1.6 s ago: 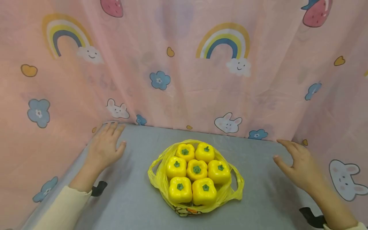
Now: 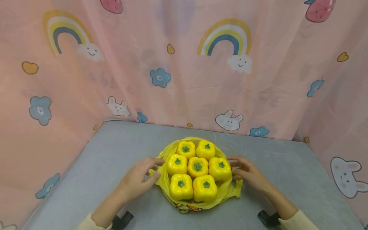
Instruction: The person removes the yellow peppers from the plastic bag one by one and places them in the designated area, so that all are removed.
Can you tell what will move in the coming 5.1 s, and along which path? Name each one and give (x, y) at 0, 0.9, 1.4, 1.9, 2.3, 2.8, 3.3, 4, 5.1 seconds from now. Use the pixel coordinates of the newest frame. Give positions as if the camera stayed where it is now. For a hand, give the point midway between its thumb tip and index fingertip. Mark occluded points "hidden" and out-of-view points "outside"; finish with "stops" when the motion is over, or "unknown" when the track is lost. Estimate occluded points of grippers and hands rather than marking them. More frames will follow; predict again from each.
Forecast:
yellow bell pepper: (181, 187) (181, 187) (181, 187) (181, 186) (180, 184) (174, 181) (168, 172) (161, 151) (149, 142)
left hand: (169, 166) (181, 183) (184, 186) (183, 184) (183, 183) (178, 179) (171, 170) (164, 150) (152, 141)

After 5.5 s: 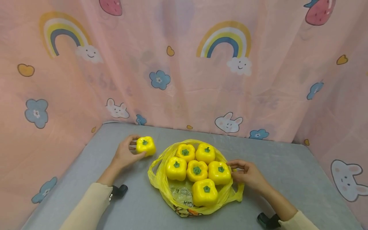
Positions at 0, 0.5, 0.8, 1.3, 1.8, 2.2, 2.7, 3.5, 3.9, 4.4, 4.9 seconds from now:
left hand: (149, 145) (148, 144) (149, 143) (149, 142) (148, 143) (144, 144) (146, 146) (167, 153) (173, 156) (178, 159) (181, 161)

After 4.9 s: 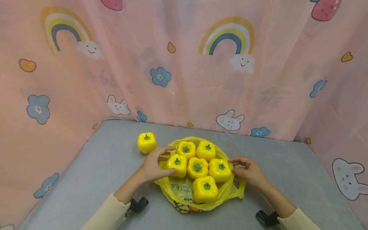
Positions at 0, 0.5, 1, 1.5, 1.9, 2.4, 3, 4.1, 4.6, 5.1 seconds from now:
yellow bell pepper: (177, 165) (177, 166) (177, 165) (177, 165) (178, 165) (178, 163) (176, 159) (163, 141) (151, 135) (143, 132)
left hand: (182, 158) (184, 160) (184, 162) (185, 163) (186, 163) (186, 162) (185, 157) (171, 140) (159, 132) (150, 129)

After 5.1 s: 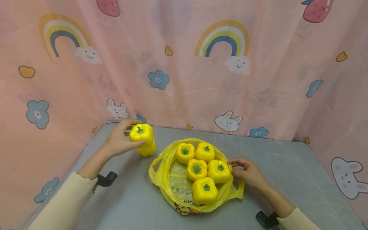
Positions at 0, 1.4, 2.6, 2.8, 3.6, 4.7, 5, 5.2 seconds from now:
yellow bell pepper: (141, 134) (125, 133) (126, 142) stops
left hand: (149, 131) (132, 131) (133, 138) (134, 139) (136, 139) (138, 139) (148, 144) (155, 149)

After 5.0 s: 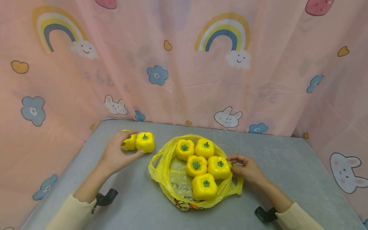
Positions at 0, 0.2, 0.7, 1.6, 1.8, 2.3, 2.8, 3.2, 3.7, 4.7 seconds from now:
yellow bell pepper: (205, 187) (205, 187) (205, 187) (205, 187) (205, 187) (205, 187) (206, 187) (205, 186) (199, 181) (173, 147)
left hand: (147, 141) (154, 146) (175, 157) (198, 178) (201, 182) (206, 184) (209, 185) (208, 185) (202, 180) (175, 146)

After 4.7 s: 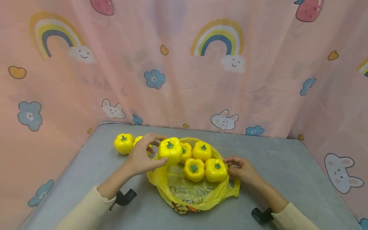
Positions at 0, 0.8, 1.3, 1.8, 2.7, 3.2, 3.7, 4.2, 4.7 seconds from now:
yellow bell pepper: (170, 150) (138, 127) (115, 122) (105, 128) (107, 138) stops
left hand: (173, 148) (140, 126) (117, 120) (107, 126) (110, 138) (111, 139) (107, 138) (105, 136) (135, 145)

